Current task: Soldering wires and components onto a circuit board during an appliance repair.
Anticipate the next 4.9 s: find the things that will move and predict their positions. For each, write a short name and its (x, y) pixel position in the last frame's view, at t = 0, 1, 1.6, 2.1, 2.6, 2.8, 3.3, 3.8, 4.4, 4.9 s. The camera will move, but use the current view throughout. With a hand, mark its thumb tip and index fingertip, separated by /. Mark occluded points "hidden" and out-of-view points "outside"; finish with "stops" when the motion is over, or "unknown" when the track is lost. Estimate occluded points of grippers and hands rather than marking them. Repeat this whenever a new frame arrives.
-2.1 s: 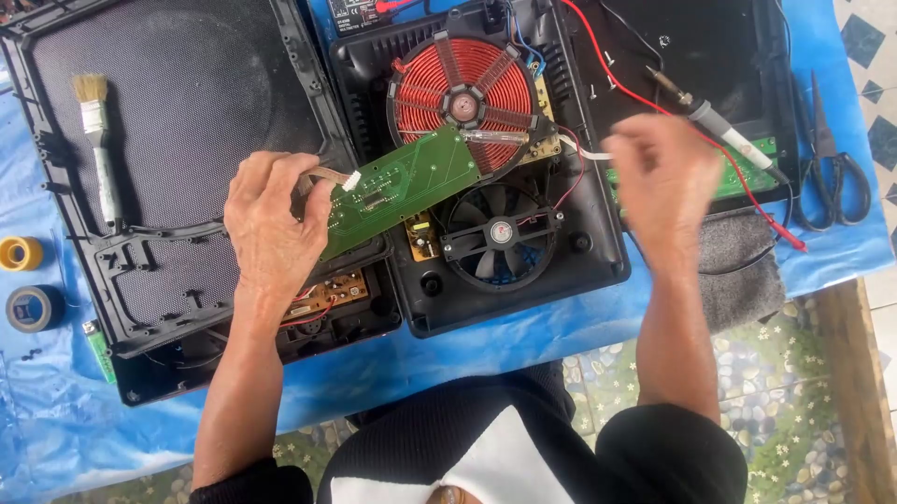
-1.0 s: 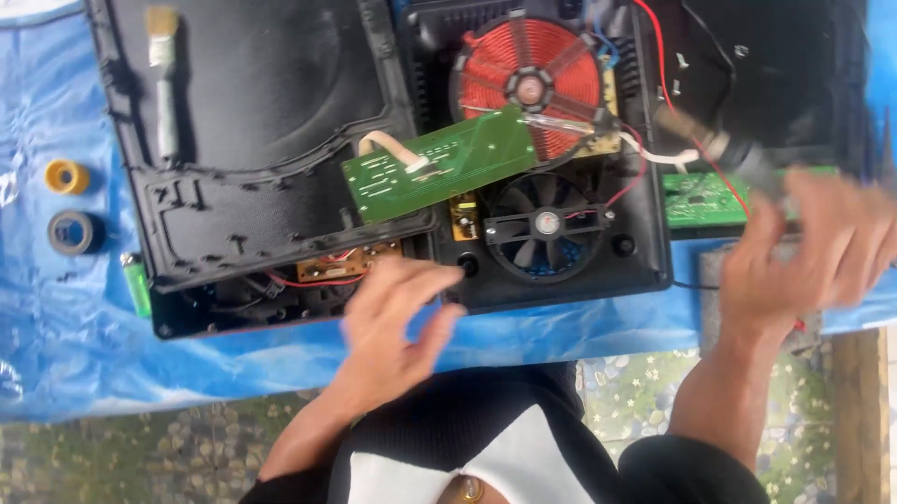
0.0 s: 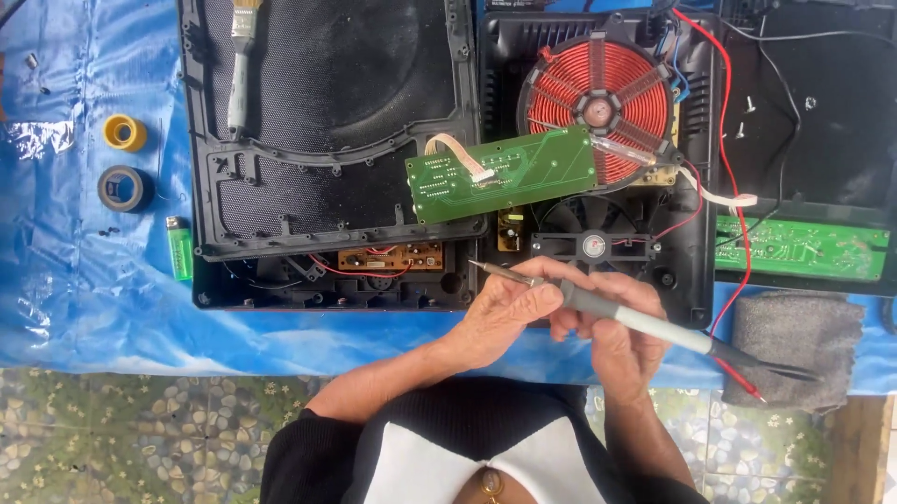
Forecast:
grey and white soldering iron: (600, 307) (652, 192) (706, 187) (706, 184) (703, 176) stops
yellow solder spool: (123, 133) (123, 133) (123, 133) (141, 134) (58, 78) (326, 184) (489, 206) (562, 109) (546, 120) (545, 116)
left hand: (562, 288)/(586, 279) (140, 201)/(129, 199) (152, 151)/(129, 135) (157, 145)/(139, 134) (89, 96)/(73, 94) (330, 224)/(316, 178) (269, 181)/(241, 141) (148, 175)/(141, 182) (174, 186)/(173, 201) (43, 112)/(65, 126)
right hand: (598, 327)/(589, 278) (667, 206)/(664, 172) (746, 207)/(718, 185) (720, 215)/(697, 184) (721, 220)/(726, 190) (582, 192)/(589, 160) (486, 206)/(482, 176) (566, 85)/(560, 74) (551, 99)/(549, 89) (552, 99)/(540, 80)

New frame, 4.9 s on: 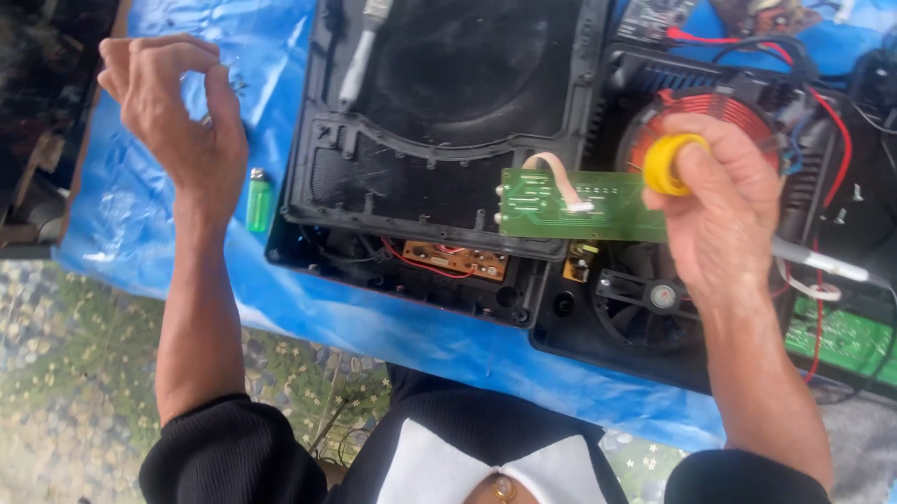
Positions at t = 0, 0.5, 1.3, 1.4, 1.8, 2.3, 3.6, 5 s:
yellow solder spool: (673, 165) (695, 198) (695, 182) (692, 184) (698, 187) (699, 235) (639, 163) (659, 173)
length of solder wire: hidden (669, 145) (793, 65) (775, 69) (802, 107) hidden (773, 100) (787, 103)
left hand: (208, 58)/(219, 73) (654, 105)/(645, 113) (652, 132)/(657, 135) (651, 139)/(654, 139) (662, 201)/(652, 173) (649, 240)/(642, 222) (596, 164)/(608, 133) (609, 171)/(605, 132)
right hand: (684, 151)/(672, 128) (693, 184)/(694, 161) (705, 160)/(680, 134) (696, 159)/(670, 139) (700, 160)/(677, 149) (751, 181)/(744, 176) (680, 196)/(673, 204) (697, 185)/(688, 197)

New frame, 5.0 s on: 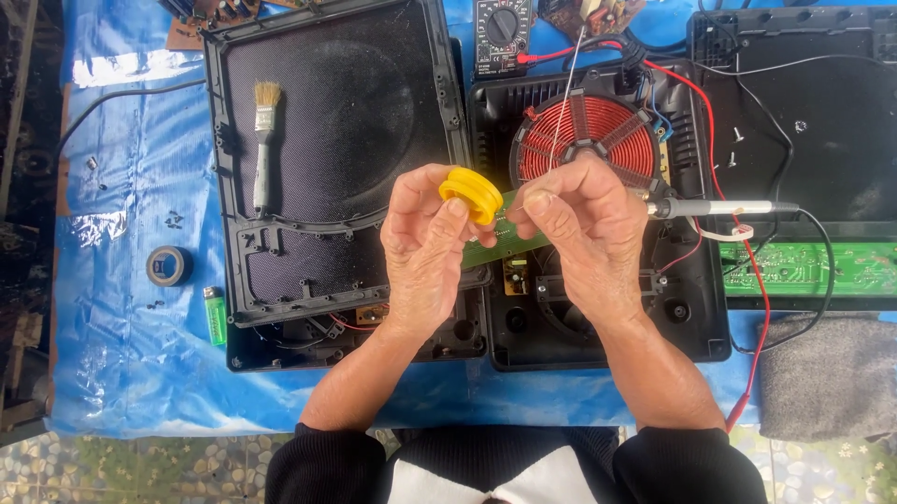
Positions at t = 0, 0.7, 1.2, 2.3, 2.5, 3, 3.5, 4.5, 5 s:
yellow solder spool: (471, 196) (484, 215) (491, 222) (468, 217) (469, 221) (471, 222) (473, 222) (470, 218) (476, 226)
length of solder wire: (565, 104) (570, 100) (584, 104) (607, 136) (605, 139) (586, 185) (602, 194) (598, 185) (590, 186)
left hand: (458, 200)/(449, 168) (503, 243)/(482, 214) (514, 246)/(487, 213) (483, 222)/(484, 208) (484, 225)/(483, 214) (486, 231)/(479, 211) (490, 227)/(478, 213) (485, 226)/(471, 199) (495, 232)/(478, 217)
right hand: (526, 189)/(529, 200) (518, 194)/(525, 189) (520, 195)/(524, 187) (501, 216)/(507, 212) (506, 224)/(509, 219) (516, 219)/(520, 223) (525, 216)/(530, 219) stops

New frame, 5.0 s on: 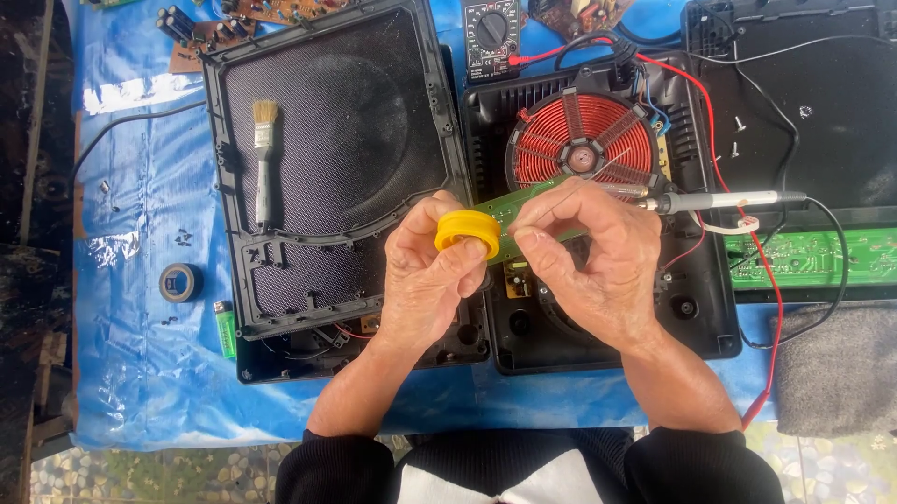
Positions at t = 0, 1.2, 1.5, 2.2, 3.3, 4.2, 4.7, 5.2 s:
yellow solder spool: (467, 235) (463, 240) (460, 239) (459, 245) (492, 299) (485, 308) (467, 296) (444, 284)
length of solder wire: (577, 190) (584, 220) (581, 233) (583, 233) (547, 224) (483, 279) (418, 275) hidden
left hand: (486, 240)/(468, 226) (467, 233)/(466, 219) (464, 234)/(461, 218) (464, 242)/(462, 236) (498, 303)/(508, 285) (502, 315)/(465, 312) (454, 298)/(457, 303) (440, 286)/(444, 280)
right hand: (516, 222)/(524, 226) (518, 240)/(522, 238) (513, 246)/(522, 240) (531, 257)/(528, 242) (519, 255)/(527, 254) (479, 287)/(491, 293) (474, 272)/(472, 283) (477, 283)/(446, 267)

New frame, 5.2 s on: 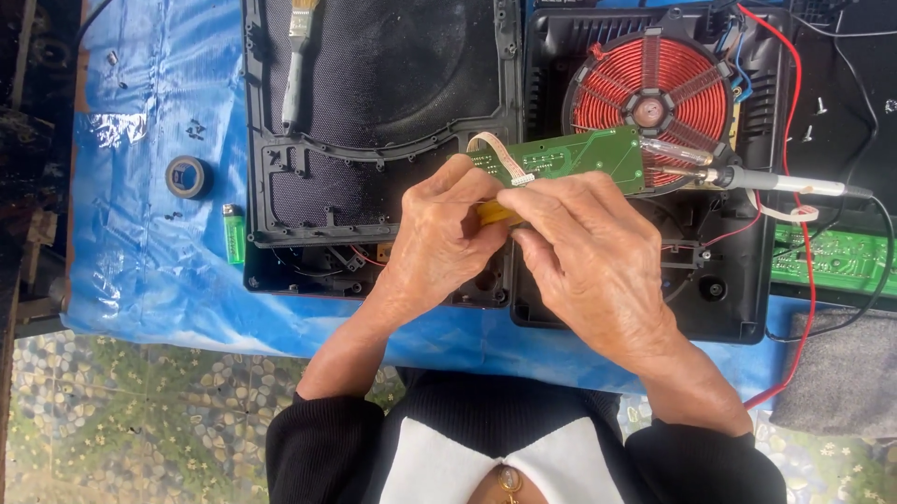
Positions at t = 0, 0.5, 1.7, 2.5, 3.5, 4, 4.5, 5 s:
green circuit board with ribbon cable: (552, 162) (552, 162) (552, 162) (552, 162) (552, 162) (552, 162) (552, 162) (533, 173)
grey and white soldering iron: (761, 181) (761, 181) (761, 181) (761, 181) (775, 179) (790, 198) (814, 225) (760, 256)
yellow solder spool: (495, 213) (503, 221) (432, 250) (423, 250) (370, 204) (412, 200) (460, 160) (479, 118)
length of solder wire: hidden hidden (435, 212) (469, 233) (411, 166) (455, 166) (526, 114) (550, 71)
left hand: (486, 217)/(494, 210) (515, 248)/(509, 200) (415, 273)/(446, 226) (414, 275)/(426, 226) (379, 219)/(370, 190) (410, 216)/(414, 177) (465, 181)/(460, 145) (483, 137)/(479, 103)
right hand: (531, 218)/(506, 192) (516, 204)/(512, 189) (448, 253)/(448, 207) (470, 252)/(468, 210) (824, 195)/(823, 183) unknown

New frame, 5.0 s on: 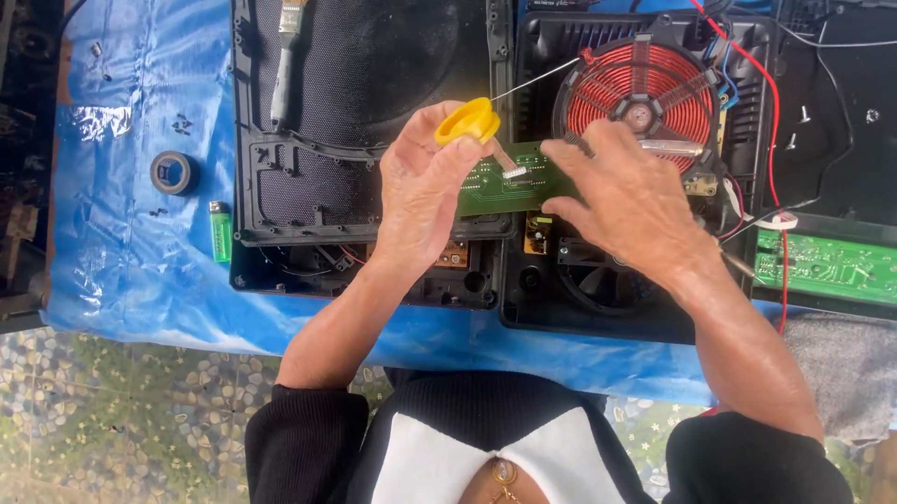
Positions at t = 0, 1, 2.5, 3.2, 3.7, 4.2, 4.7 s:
grey and white soldering iron: (740, 263) (615, 215) (630, 184) (547, 199) (541, 195) (550, 201) (548, 203)
yellow solder spool: (467, 123) (572, 252) (416, 206) (390, 211) stops
length of solder wire: (537, 78) hidden (446, 171) (418, 178) stops
left hand: (470, 143)/(467, 108) (574, 294)/(581, 231) (441, 206)/(399, 192) (416, 214)/(380, 194) stops
right hand: (545, 211)/(551, 143) (707, 128)/(757, 13) (598, 194)/(611, 163) (510, 198)/(522, 178) (511, 197)/(519, 177) (511, 206)/(519, 183) (505, 210)/(514, 187)

